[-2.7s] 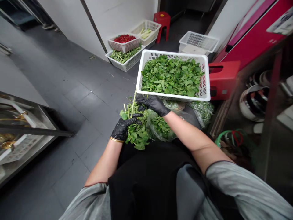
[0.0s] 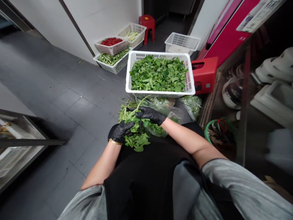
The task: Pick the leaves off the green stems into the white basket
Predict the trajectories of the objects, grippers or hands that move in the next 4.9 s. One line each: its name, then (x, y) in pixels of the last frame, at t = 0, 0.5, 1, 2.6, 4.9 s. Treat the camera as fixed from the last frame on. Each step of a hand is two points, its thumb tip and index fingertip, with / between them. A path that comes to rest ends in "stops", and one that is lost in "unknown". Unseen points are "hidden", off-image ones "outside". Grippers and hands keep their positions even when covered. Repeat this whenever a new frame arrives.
bunch of leafy green stems: (136, 131) (135, 130) (135, 129) (124, 120) (134, 129)
right hand: (134, 117)/(132, 117) (148, 106)/(152, 111) (133, 117)/(141, 117) (134, 121)/(134, 121) (130, 119)/(131, 122)

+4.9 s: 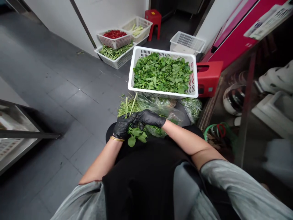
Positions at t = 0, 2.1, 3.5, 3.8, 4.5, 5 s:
bunch of leafy green stems: (135, 130) (130, 131) (133, 136) (128, 131) (136, 135) (131, 126)
left hand: (135, 115)/(134, 115) (129, 117)/(132, 119) (135, 129)/(133, 129) (129, 121)/(128, 123) (131, 117)/(134, 117) (127, 113)/(129, 112)
right hand: (132, 119)/(132, 121) (121, 112)/(128, 114) (142, 122)/(147, 125) (154, 106)/(154, 114) (138, 125)/(140, 124) (153, 93)/(153, 99)

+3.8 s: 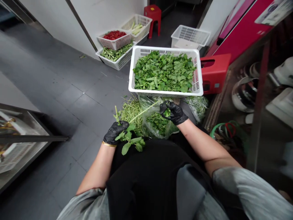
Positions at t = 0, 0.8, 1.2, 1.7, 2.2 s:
bunch of leafy green stems: (130, 135) (138, 139) (132, 129) (134, 129) (130, 139)
left hand: (130, 125)/(129, 126) (132, 120)/(135, 120) (128, 117)/(130, 115) (122, 109)/(137, 116) unknown
right hand: (155, 108)/(156, 116) (139, 129)/(142, 128) (154, 94)/(154, 101) (134, 103)/(139, 104) (138, 107)/(139, 109)

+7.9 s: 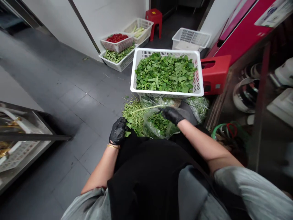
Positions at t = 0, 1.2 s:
bunch of leafy green stems: (128, 127) (135, 127)
left hand: (128, 120)/(127, 122) (130, 121)/(134, 120)
right hand: (157, 109)/(158, 112) (152, 111)/(152, 112)

